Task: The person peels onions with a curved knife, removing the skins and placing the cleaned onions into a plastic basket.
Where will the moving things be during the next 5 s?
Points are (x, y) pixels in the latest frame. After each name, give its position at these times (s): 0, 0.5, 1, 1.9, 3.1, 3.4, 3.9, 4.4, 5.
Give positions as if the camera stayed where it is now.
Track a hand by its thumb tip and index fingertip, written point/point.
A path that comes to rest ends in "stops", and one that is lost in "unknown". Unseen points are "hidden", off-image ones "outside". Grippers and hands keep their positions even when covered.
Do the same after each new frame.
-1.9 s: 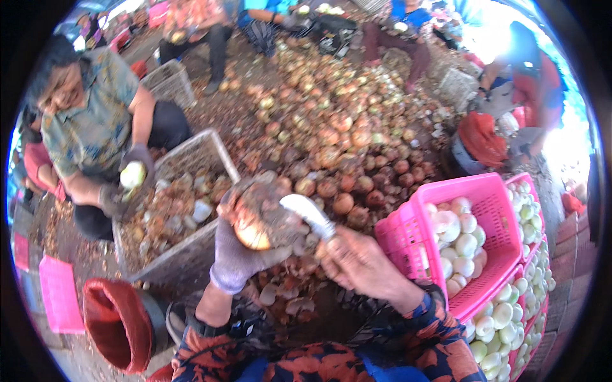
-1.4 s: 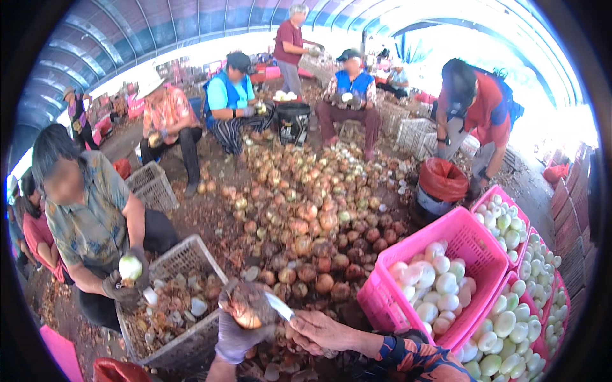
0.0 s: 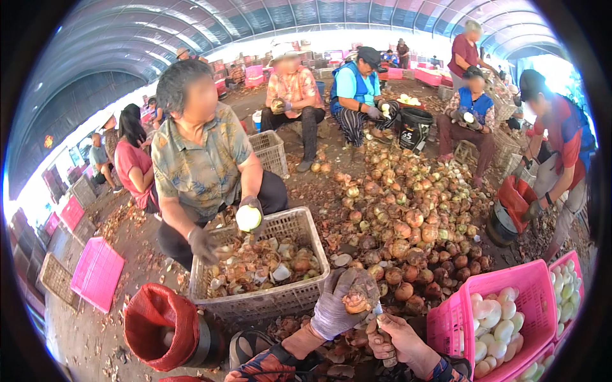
curved knife: (379, 313) (385, 306) (388, 308) (427, 292) (366, 320) (365, 322) (368, 318) (370, 319) (349, 342)
large onion with dirty brown skin: (359, 292) (363, 308) (369, 325) (351, 306) (350, 309) (344, 306) (346, 314) (314, 287) (349, 329)
left hand: (363, 315)/(352, 282) (364, 341)/(366, 309) (371, 341)/(371, 310) (333, 328)/(342, 281) (368, 343)/(356, 301) (359, 335)/(350, 304) (358, 346)/(348, 314) (327, 312)/(321, 279) (335, 368)/(363, 328)
right hand: (380, 321)/(371, 334) (380, 329)/(381, 309) (385, 328)/(391, 321) (404, 313)/(421, 288) (379, 344)/(387, 307) (375, 345)/(380, 318) (369, 340)/(376, 321) (374, 342)/(379, 331) (369, 354)/(364, 318)

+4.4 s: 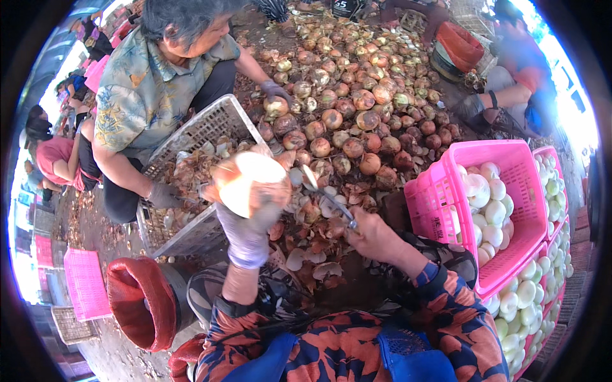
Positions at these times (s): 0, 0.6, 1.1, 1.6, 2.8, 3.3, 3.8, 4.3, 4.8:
curved knife: (335, 202) (315, 243) (299, 226) (294, 217) (269, 198) (316, 193) (312, 218) (316, 211) (332, 200)
large onion with dirty brown skin: (252, 184) (311, 225) (305, 237) (313, 216) (273, 218) (293, 195) (301, 214) (300, 221) (316, 212)
left hand: (274, 213)/(261, 171) (310, 280)/(328, 218) (294, 287)/(319, 228) (305, 255)/(324, 209) (283, 257)/(266, 192) (297, 221)/(298, 181) (305, 253)/(300, 191) (308, 262)/(301, 198) (319, 243)/(308, 189)
right hand: (348, 229)/(349, 215) (344, 251)/(324, 208) (333, 245)/(312, 222) (336, 242)/(316, 217) (297, 234)/(291, 198) (332, 208)/(316, 184) (335, 234)/(331, 181) (343, 236)/(328, 208) (351, 220)/(338, 199)

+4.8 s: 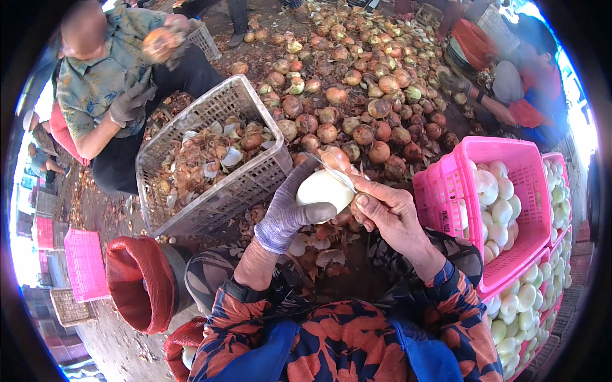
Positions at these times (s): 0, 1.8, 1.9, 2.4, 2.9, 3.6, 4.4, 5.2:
curved knife: (342, 180) (343, 171) (351, 167) (385, 148) (366, 155) (331, 192) (337, 163) (411, 144)
large onion with dirty brown skin: (325, 193) (317, 184) (322, 184) (312, 190) (332, 190) (320, 178) (324, 181) (298, 178)
left hand: (327, 224)/(318, 169) (327, 212)/(304, 150) (329, 217)/(306, 150) (289, 222)/(297, 150) (319, 197)/(333, 180) (303, 193)/(319, 166) (313, 195)/(326, 167) (270, 195)/(287, 154)
right hand: (362, 202)/(349, 180) (354, 192)/(352, 173) (358, 191)/(356, 171) (388, 173)/(380, 158) (382, 202)/(380, 171) (344, 216)/(355, 165) (353, 206)/(353, 171) (386, 173)/(386, 166)

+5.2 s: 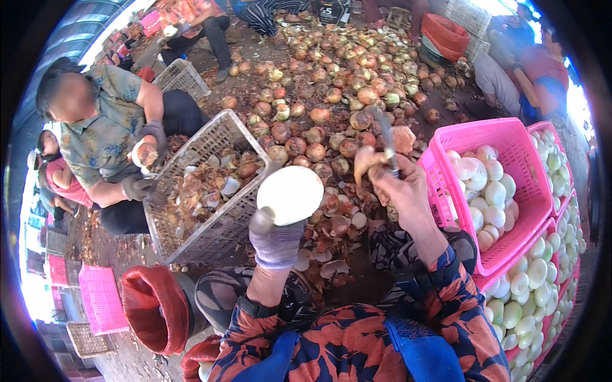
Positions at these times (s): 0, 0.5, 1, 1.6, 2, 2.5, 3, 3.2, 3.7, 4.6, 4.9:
curved knife: (389, 148) (324, 174) (296, 182) (342, 184) (487, 147) (508, 165) (471, 160) (475, 170) (424, 170) (339, 138) (346, 162)
large onion with dirty brown skin: (290, 195) (228, 204) hidden hidden hidden hidden hidden hidden hidden hidden hidden
golden onion with dry stem: hidden hidden hidden hidden hidden hidden hidden hidden (356, 184) (285, 172) (277, 177)
left hand: (265, 211)/(279, 175) (401, 159)/(432, 155) (476, 178)/(472, 169) (213, 340)/(194, 299) (325, 191)/(334, 124) (358, 178)/(360, 166) (374, 178)/(379, 173) (368, 198)/(374, 190) (352, 195)/(358, 184) (293, 211)/(294, 159) (292, 228)/(269, 152)
right hand: (370, 179)/(369, 173) (315, 200)/(319, 179) (297, 207)/(301, 195) (333, 201)/(335, 183) (465, 158)/(458, 140) (484, 177)/(479, 164) (442, 188)/(448, 176) (442, 180)/(451, 175) (421, 186)/(424, 171) (345, 170)/(339, 162) (367, 184)/(351, 192)

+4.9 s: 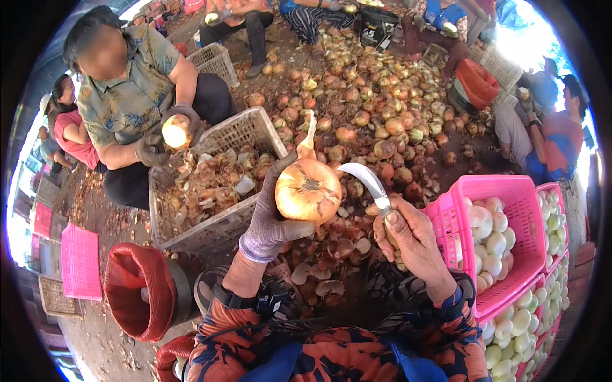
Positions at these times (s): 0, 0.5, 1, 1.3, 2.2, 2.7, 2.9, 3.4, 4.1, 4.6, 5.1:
curved knife: (377, 191) (376, 209) (364, 218) (356, 222) (318, 251) (362, 220) (371, 204) (433, 183) (381, 210) (344, 233) (339, 223)
golden onion with dry stem: (308, 192) (323, 198) (324, 202) (323, 199) (327, 252) (345, 251) (337, 244) (332, 246) (339, 218) (320, 214) (328, 221)
left hand: (316, 245)/(301, 165) (341, 254)/(313, 164) (349, 242)/(315, 174) (348, 222)/(325, 172) (316, 301)/(337, 239) (330, 291)/(344, 229) (333, 274)/(336, 224) (317, 282)/(333, 212) (349, 267)/(328, 196) (340, 252)/(316, 200) (350, 252)/(317, 204)
right hand: (393, 215)/(374, 219) (384, 229)/(367, 244) (370, 240)/(358, 257) (360, 240)/(349, 259) (344, 271)/(342, 253) (347, 257)/(354, 250) (361, 236)/(359, 234) (418, 199)/(413, 200) (367, 238)/(359, 224) (356, 258)/(363, 213) (356, 250)/(365, 214)

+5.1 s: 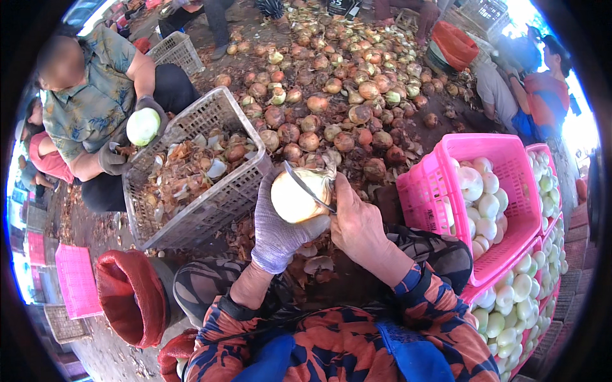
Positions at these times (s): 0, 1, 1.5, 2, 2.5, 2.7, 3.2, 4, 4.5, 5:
curved knife: (314, 196) (338, 179) (323, 226) (323, 194) (358, 165) (354, 163) (315, 199) (334, 180) (337, 192) (327, 193)
golden onion with dry stem: (301, 195) (272, 198) (305, 222) (308, 211) (308, 205) (309, 217) (303, 190) (305, 201) (296, 197) (300, 197)
left hand: (328, 227)/(288, 178) (263, 237)/(272, 175) (300, 269)/(316, 200) (296, 246)/(313, 192) (308, 239)/(306, 187) (299, 260)/(310, 193) (298, 243)/(304, 178) (309, 223)/(305, 184) (294, 231)/(294, 167) (294, 228)/(296, 171)
right hand: (336, 224)/(341, 183) (339, 209)/(333, 186) (337, 243)/(315, 205) (342, 226)/(328, 203) (368, 188)/(357, 167) (366, 183)/(357, 168) (327, 232)/(331, 189) (347, 197)/(342, 173) (347, 213)/(350, 168) (339, 218)/(329, 187)

